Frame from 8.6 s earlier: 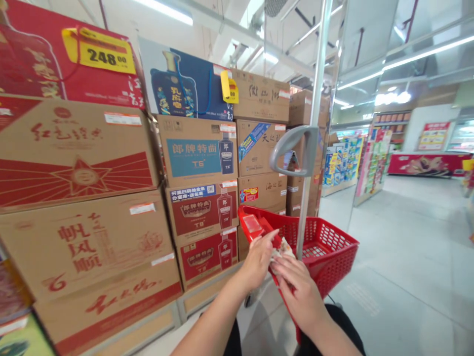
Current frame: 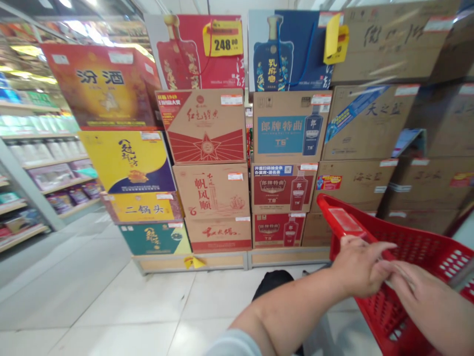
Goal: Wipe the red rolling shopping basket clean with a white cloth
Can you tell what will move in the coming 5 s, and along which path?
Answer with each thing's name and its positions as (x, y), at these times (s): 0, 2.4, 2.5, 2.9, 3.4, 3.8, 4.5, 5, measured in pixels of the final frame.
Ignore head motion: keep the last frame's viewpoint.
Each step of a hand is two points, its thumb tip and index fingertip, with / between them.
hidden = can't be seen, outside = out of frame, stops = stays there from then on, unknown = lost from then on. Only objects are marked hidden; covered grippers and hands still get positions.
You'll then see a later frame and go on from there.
red rolling shopping basket: (400, 265) (389, 257) (398, 259) (415, 264) (412, 262) (426, 270) (440, 266) (427, 262)
small white cloth: hidden hidden (382, 278) (384, 275) (383, 278) (379, 272) (375, 260) (381, 263)
left hand: (393, 268)/(394, 246) (364, 256)/(373, 261) (367, 257)/(376, 263) (368, 253)/(376, 261) (373, 256)/(379, 262) (367, 249)/(375, 257) (369, 244)/(380, 252) (370, 244)/(380, 253)

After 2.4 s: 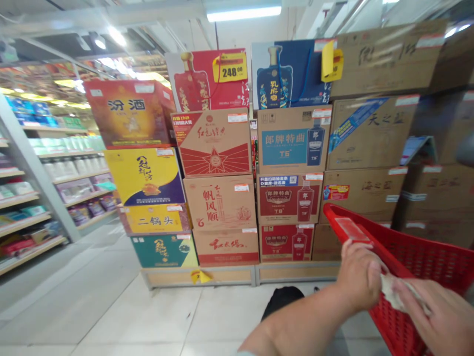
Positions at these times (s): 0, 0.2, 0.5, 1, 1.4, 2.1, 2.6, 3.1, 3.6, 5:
red rolling shopping basket: (404, 272) (414, 274) (433, 280) (429, 278) (445, 287) (460, 282) (446, 277) (448, 280) (458, 276) outside
small white cloth: hidden (397, 294) (399, 291) (399, 295) (394, 289) (389, 275) (396, 278) (400, 284) (432, 288) (455, 304)
left hand: (376, 271)/(387, 276) (380, 271)/(390, 278) (380, 267)/(391, 276) (386, 270)/(394, 277) (379, 262)/(389, 271) (381, 257)/(394, 266) (382, 257)/(394, 267) (386, 263)/(397, 272) (423, 274)/(429, 277) (439, 289)/(450, 284)

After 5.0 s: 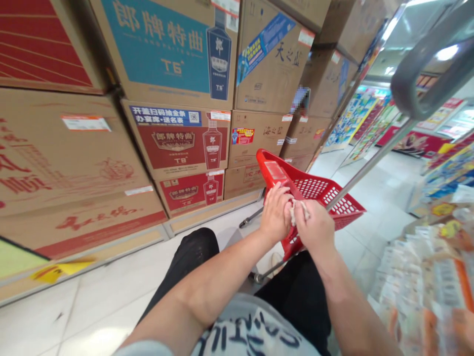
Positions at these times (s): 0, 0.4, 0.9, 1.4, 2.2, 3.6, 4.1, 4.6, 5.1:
red rolling shopping basket: (310, 198) (317, 201) (320, 201) (316, 201) (309, 198) (311, 195) (302, 198) (302, 199) (294, 197)
small white cloth: (294, 212) (302, 216) (304, 217) (299, 216) (282, 209) (282, 198) (265, 203) (266, 196) (246, 196)
left hand: (289, 205)/(295, 200) (295, 206)/(300, 201) (295, 205)/(301, 200) (292, 209)/(297, 203) (277, 197)/(283, 201) (283, 195)/(286, 197) (265, 190)/(267, 196) (258, 187)/(266, 185) (249, 166)/(254, 164)
right hand: (297, 206)/(297, 208) (305, 219)/(305, 212) (303, 217)/(307, 211) (301, 215)/(301, 210) (287, 207)/(287, 205) (288, 204)/(289, 197) (278, 215)/(274, 200) (268, 204)/(268, 196) (249, 208)/(242, 194)

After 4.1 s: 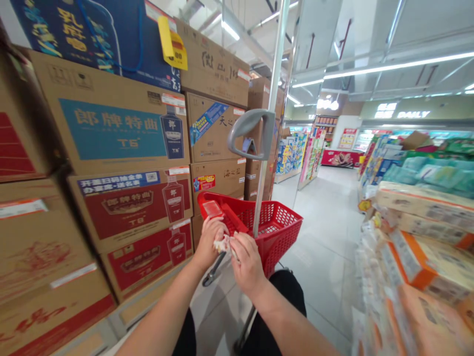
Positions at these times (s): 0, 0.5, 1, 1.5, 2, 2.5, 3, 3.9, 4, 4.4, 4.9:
small white cloth: (223, 244) (224, 237) (206, 243) (205, 243) (216, 237) (221, 239) (222, 231) (237, 237) (233, 230) (229, 230) (220, 233)
left hand: (223, 232)/(228, 237) (217, 230)/(226, 226) (209, 213)/(214, 209) (210, 219)/(219, 214) (215, 215)/(222, 212) (215, 217)/(222, 214) (217, 214)/(228, 213) (232, 228)/(236, 227) (228, 218)/(232, 215) (232, 248)/(241, 236) (230, 235)/(226, 234)
right hand: (236, 252)/(230, 239) (226, 244)/(226, 237) (210, 254)/(201, 242) (215, 252)/(205, 238) (216, 248)/(212, 242) (225, 247)/(221, 236) (224, 240)/(222, 226) (251, 238)/(254, 224) (246, 239)/(249, 226) (246, 241)/(246, 231) (234, 240)/(232, 233)

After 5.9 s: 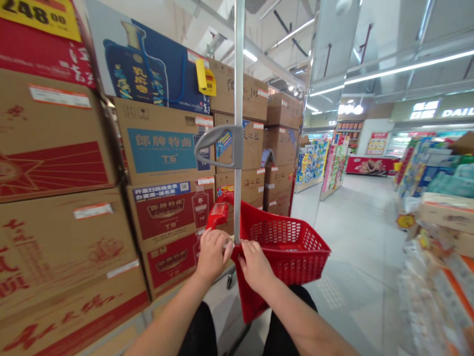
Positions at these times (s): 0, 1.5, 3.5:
small white cloth: (229, 243) (233, 244) (248, 243)
left hand: (230, 243)/(230, 241) (231, 245)/(234, 244) (237, 228)/(233, 236)
right hand: (243, 256)/(239, 243) (240, 250)/(240, 234) (250, 248)/(248, 235)

